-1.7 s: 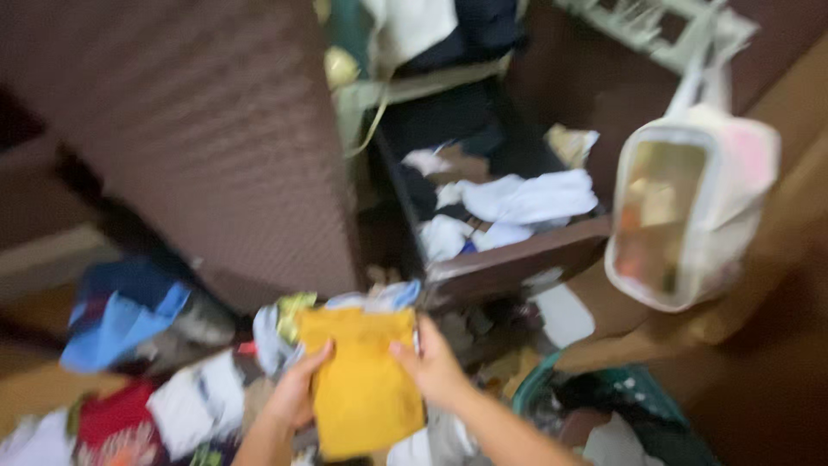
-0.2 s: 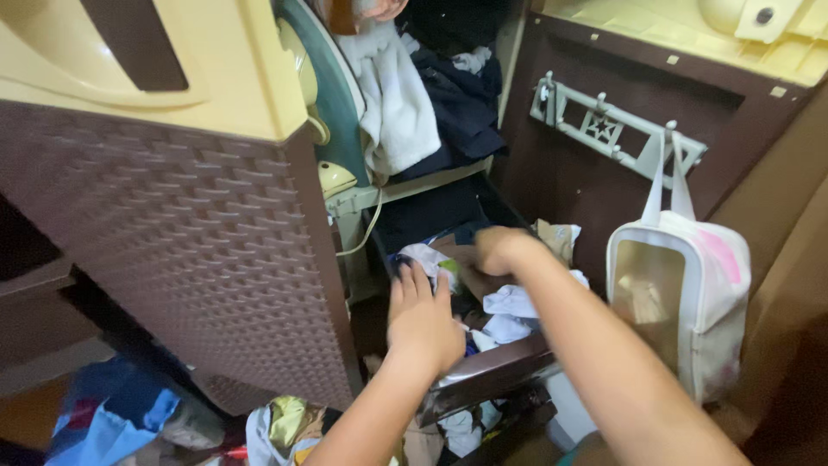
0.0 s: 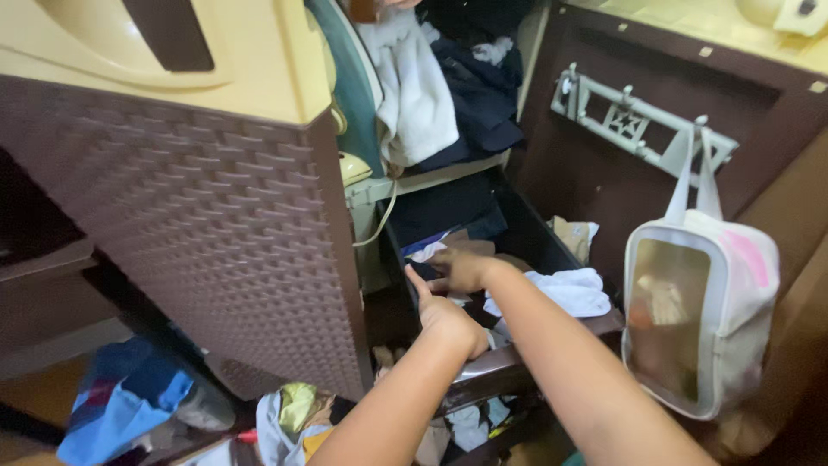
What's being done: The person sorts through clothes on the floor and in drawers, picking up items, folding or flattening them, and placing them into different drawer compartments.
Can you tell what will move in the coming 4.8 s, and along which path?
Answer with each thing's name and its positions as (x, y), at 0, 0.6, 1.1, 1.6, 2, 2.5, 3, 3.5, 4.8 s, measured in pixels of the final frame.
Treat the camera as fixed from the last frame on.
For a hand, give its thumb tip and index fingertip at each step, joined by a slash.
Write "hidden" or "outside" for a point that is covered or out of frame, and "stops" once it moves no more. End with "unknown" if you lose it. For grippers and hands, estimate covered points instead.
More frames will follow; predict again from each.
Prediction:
black garment: hidden hidden hidden hidden hidden hidden (434, 293) (470, 262) (517, 196)
folded dark navy clothes with blue edge: (442, 211) (442, 211) (455, 194) (470, 190) (454, 193) (448, 206) (450, 214) stops
left hand: (472, 339)/(454, 308) (447, 239)/(428, 199) (440, 198)/(421, 192) (452, 216)/(433, 180) (450, 241)/(453, 185) (459, 247)/(444, 190) (436, 286)/(423, 260) (467, 215)/(471, 195) (514, 198)/(504, 167)
right hand: (433, 281)/(428, 257) (471, 301)/(460, 294) (466, 258)/(472, 245) (470, 184)/(472, 199) (468, 201)/(476, 188) (451, 202)/(469, 184) (502, 292)/(482, 277) (486, 242)/(472, 205) (556, 198)/(533, 171)

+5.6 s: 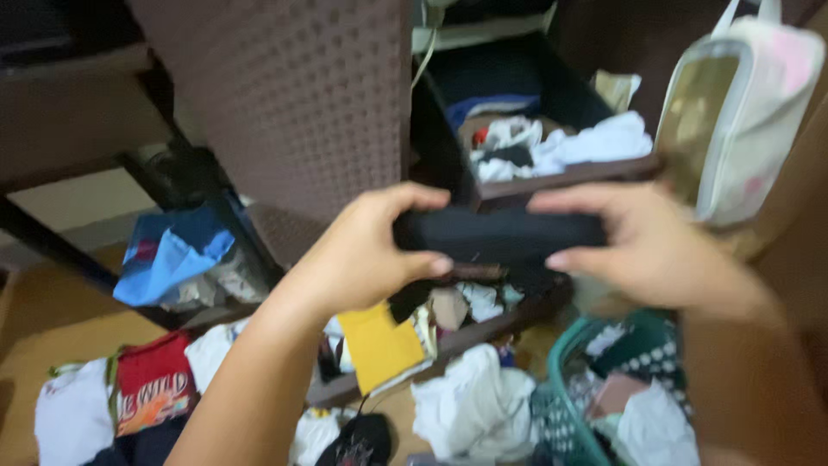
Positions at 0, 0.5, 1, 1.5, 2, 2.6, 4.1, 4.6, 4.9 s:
black garment: (498, 239) (400, 408) (474, 327) hidden hidden hidden hidden hidden (476, 334)
pale pink underwear with red waistband: (502, 133) (502, 133) (502, 133) (502, 133) (523, 133) (532, 119) (494, 378) (427, 345) (409, 304)
left hand: (435, 255)/(436, 210) (393, 371)/(391, 352) (442, 312)/(443, 308) (472, 129)/(476, 108) (476, 142)/(480, 113) (529, 117)/(523, 108) (457, 305)/(466, 274) (383, 292)/(387, 297) (357, 324)/(365, 316)
right hand: (556, 260)/(537, 216) (399, 383)/(397, 378) (472, 329)/(452, 312) (480, 138)/(465, 126) (528, 165)/(524, 119) (551, 123)/(547, 96) (559, 333)/(545, 291) (466, 309)/(466, 296) (454, 321)/(459, 310)

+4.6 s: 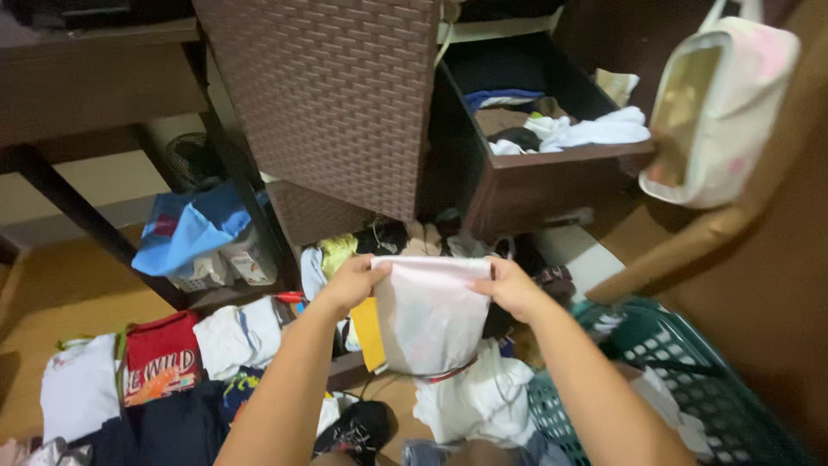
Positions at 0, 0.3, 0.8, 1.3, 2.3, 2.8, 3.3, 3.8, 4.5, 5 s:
lime green shorts: hidden (531, 127) (531, 127) (531, 127) (531, 127) (531, 127) (531, 127) (531, 127) (543, 107) (551, 93)
black garment: hidden (473, 325) (473, 325) (473, 325) (427, 283) (462, 284) stops
pale pink underwear with red waistband: (431, 315) (417, 291) (409, 310) (403, 312) hidden hidden hidden hidden hidden hidden
bunch of white and black socks: (556, 135) (556, 135) (556, 135) (556, 135) (556, 135) (556, 135) (545, 122) (549, 165) (560, 171) (556, 129)
left hand: (392, 264)/(395, 271) (365, 295)/(372, 290) (379, 302)/(370, 300) (385, 300)/(371, 303) (426, 288)/(420, 277) (439, 255)/(429, 242) (514, 123)/(507, 74) (502, 198)/(501, 195) (535, 182)/(524, 157) (537, 160)/(516, 153)
right hand: (469, 283)/(468, 272) (456, 299)/(460, 289) (445, 304)/(453, 279) (469, 341)/(478, 316) (445, 317)/(451, 274) (479, 289)/(471, 286) (530, 153)/(519, 140) (551, 172)/(536, 162) (530, 183)/(531, 187) (562, 101)/(557, 96)

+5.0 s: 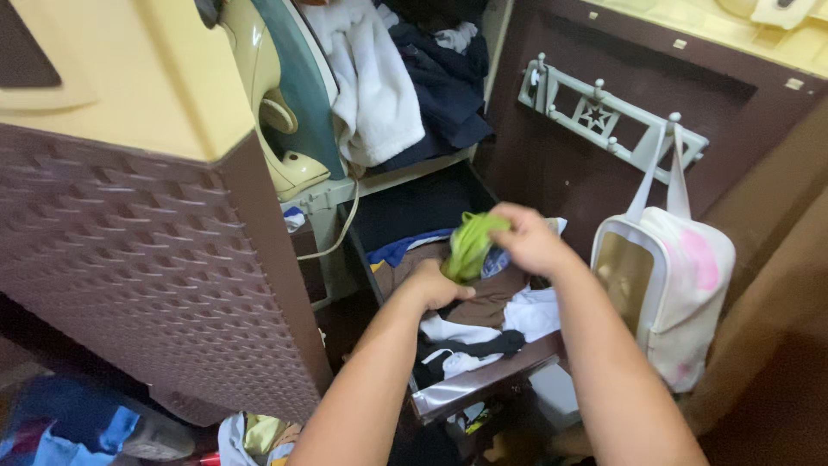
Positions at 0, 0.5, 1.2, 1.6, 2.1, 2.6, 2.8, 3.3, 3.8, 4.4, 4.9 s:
lime green shorts: (472, 246) (574, 210) outside outside outside outside outside outside outside (397, 441) (403, 440)
left hand: (471, 299)/(448, 283) (439, 248)/(446, 222) outside outside outside outside/(244, 437) outside/(265, 451) outside outside (365, 445)/(354, 439) (376, 450)/(381, 455)
right hand: (487, 243)/(481, 237) (674, 112)/(673, 103) (491, 418)/(497, 398) outside outside (382, 448)/(382, 420) (365, 452)/(351, 423) outside outside/(409, 460) (426, 446)/(435, 410) outside/(393, 437)

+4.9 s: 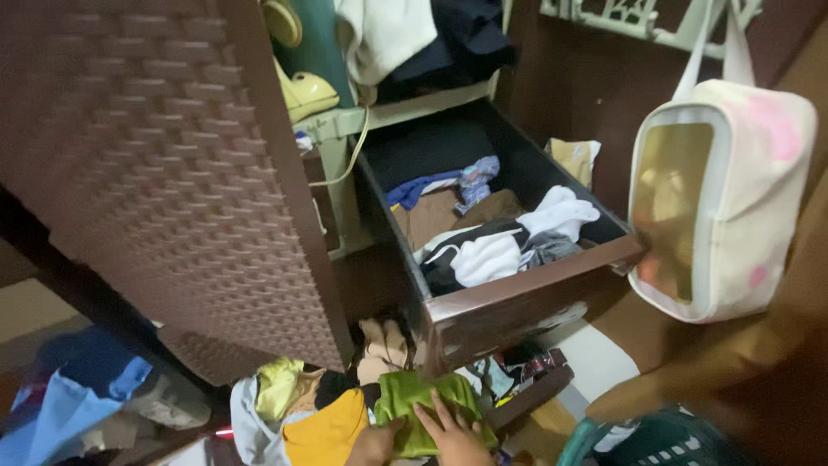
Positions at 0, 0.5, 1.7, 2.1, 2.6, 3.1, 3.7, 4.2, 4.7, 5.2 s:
folded yellow shirt bundled with striped garment: (325, 432) (325, 432) (325, 432) (325, 432) hidden hidden hidden (332, 464) (326, 465) outside
lime green shorts: (427, 409) (424, 397) (405, 451) (420, 441) (470, 171) (455, 196) (447, 206) stops
left hand: (398, 420)/(404, 426) (367, 427)/(387, 447) (335, 429)/(376, 413) (348, 406)/(376, 383) (432, 171)/(411, 178) (471, 249)/(458, 201) (464, 201)/(458, 151) (311, 460)/(302, 448) outside outside
right hand: (437, 455)/(416, 404) (441, 451)/(417, 395) (461, 423)/(440, 416) (484, 388)/(463, 373) (507, 135)/(492, 142) (458, 227)/(453, 173) (465, 189)/(463, 158) (376, 443)/(378, 428) (333, 456)/(346, 434) (315, 463)/(323, 450)

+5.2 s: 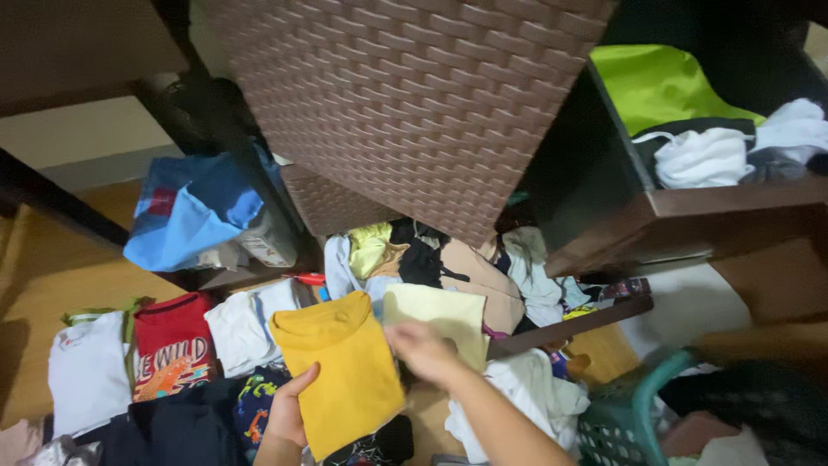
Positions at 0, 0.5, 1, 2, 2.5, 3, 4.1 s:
folded yellow shirt bundled with striped garment: (339, 369) (331, 366) (366, 358) (553, 212) (671, 49) (626, 32) (586, 41)
folded cream printed shirt: (437, 321) (426, 333) (452, 344) (664, 97) (629, 125) (604, 144) (604, 144)
left hand: (313, 369)/(338, 361) (308, 371)/(332, 357) (343, 342)/(377, 331) (601, 176)/(654, 152) outside (615, 26)/outside (614, 45)/(578, 11)
right hand: (397, 326)/(402, 318) (443, 331)/(453, 332) (495, 337)/(492, 301) (661, 118)/(644, 64) outside/(777, 33) outside (621, 36)/outside

